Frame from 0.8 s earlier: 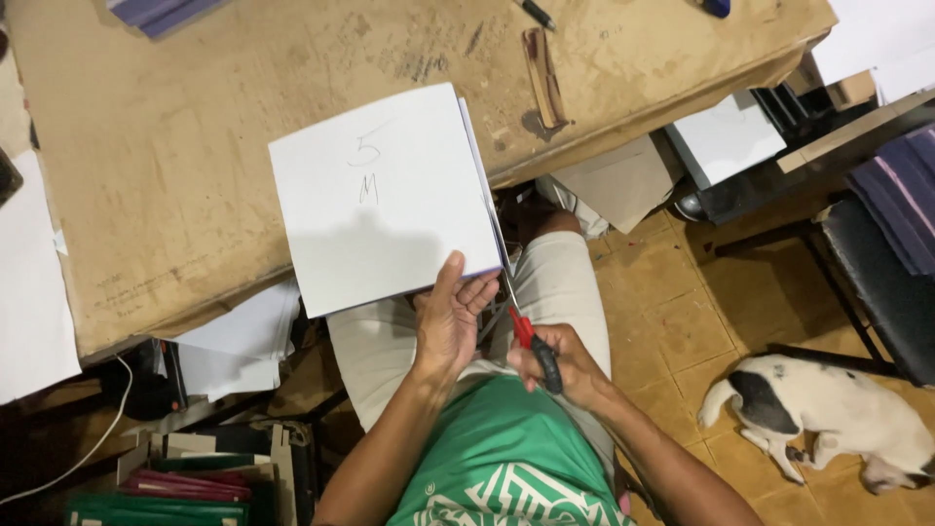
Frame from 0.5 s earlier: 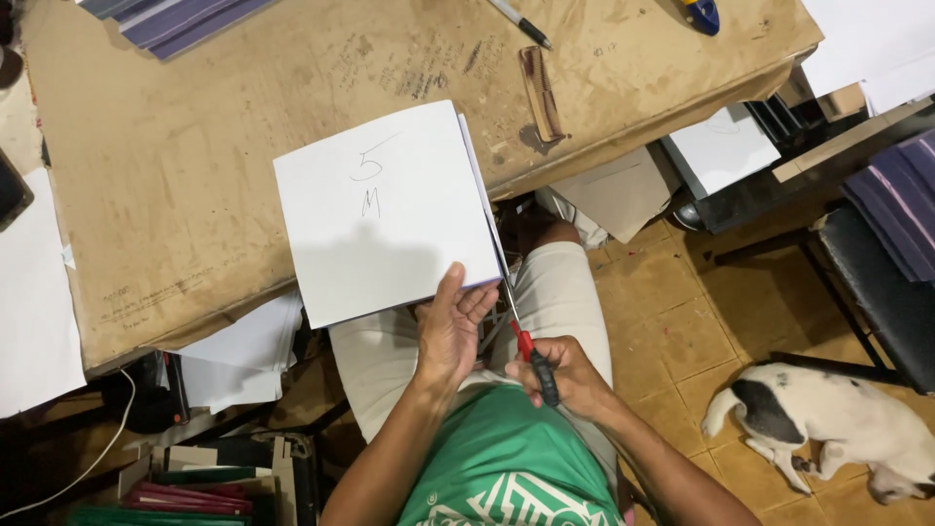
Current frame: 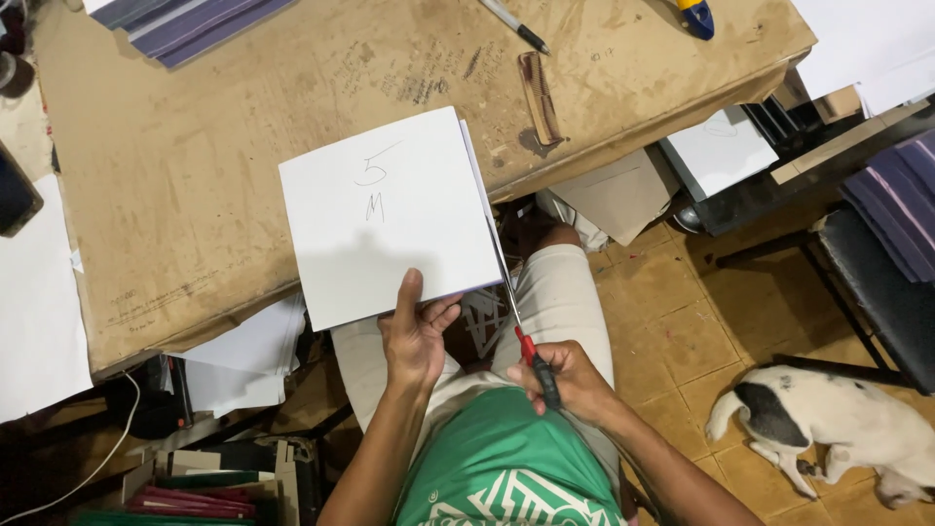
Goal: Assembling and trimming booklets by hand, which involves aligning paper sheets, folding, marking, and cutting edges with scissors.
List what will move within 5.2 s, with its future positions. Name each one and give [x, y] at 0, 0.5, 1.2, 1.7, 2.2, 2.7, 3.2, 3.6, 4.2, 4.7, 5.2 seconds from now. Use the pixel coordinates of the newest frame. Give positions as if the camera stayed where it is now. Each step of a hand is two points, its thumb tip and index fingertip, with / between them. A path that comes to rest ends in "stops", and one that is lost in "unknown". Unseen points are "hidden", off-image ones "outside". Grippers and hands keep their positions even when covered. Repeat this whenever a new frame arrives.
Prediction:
white booklet marked 5 M: [390, 219] [411, 271] [416, 279] [417, 292] [415, 306] [407, 302] [296, 192] [299, 196] [251, 206] [293, 195] [280, 253]
red and black scissors: [523, 339] [531, 338] [531, 340] [530, 335] [522, 319] [547, 310] [630, 229] [628, 42] [567, 54] [544, 67] [544, 67]
left hand: [415, 281]/[431, 280] [440, 330]/[455, 337] [442, 343]/[460, 347] [439, 355]/[457, 361] [437, 372]/[452, 367] [414, 361]/[398, 330] [232, 230]/[201, 197] [252, 231]/[235, 210] [359, 316]/[325, 284] [274, 306]/[283, 324] [257, 332]/[271, 317]
right hand: [510, 374]/[522, 382] [516, 374]/[543, 384] [518, 380]/[528, 385] [514, 376]/[513, 374] [514, 363]/[527, 371] [528, 343]/[528, 345] [611, 271]/[620, 256] [603, 95]/[652, 73] [592, 88]/[604, 75] [330, 106]/[329, 74] [354, 242]/[367, 205]

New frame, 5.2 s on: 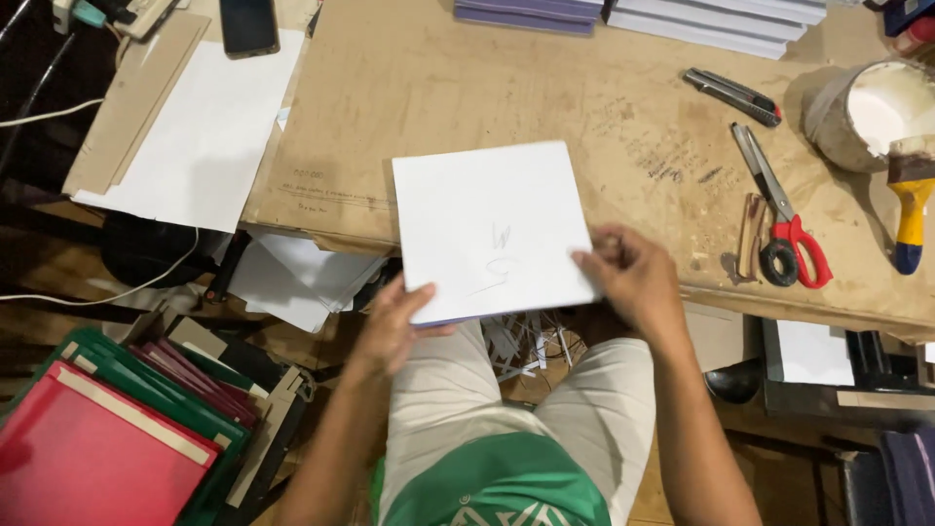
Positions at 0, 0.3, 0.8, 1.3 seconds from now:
white booklet marked 5 M: [494, 231] [489, 248] [535, 266] [521, 253]
left hand: [437, 285]/[439, 275] [425, 301]/[428, 289] [480, 350]/[493, 346] [443, 293]/[428, 239]
right hand: [569, 262]/[588, 237] [572, 286]/[579, 282] [571, 321]/[578, 289] [581, 267]/[594, 240]

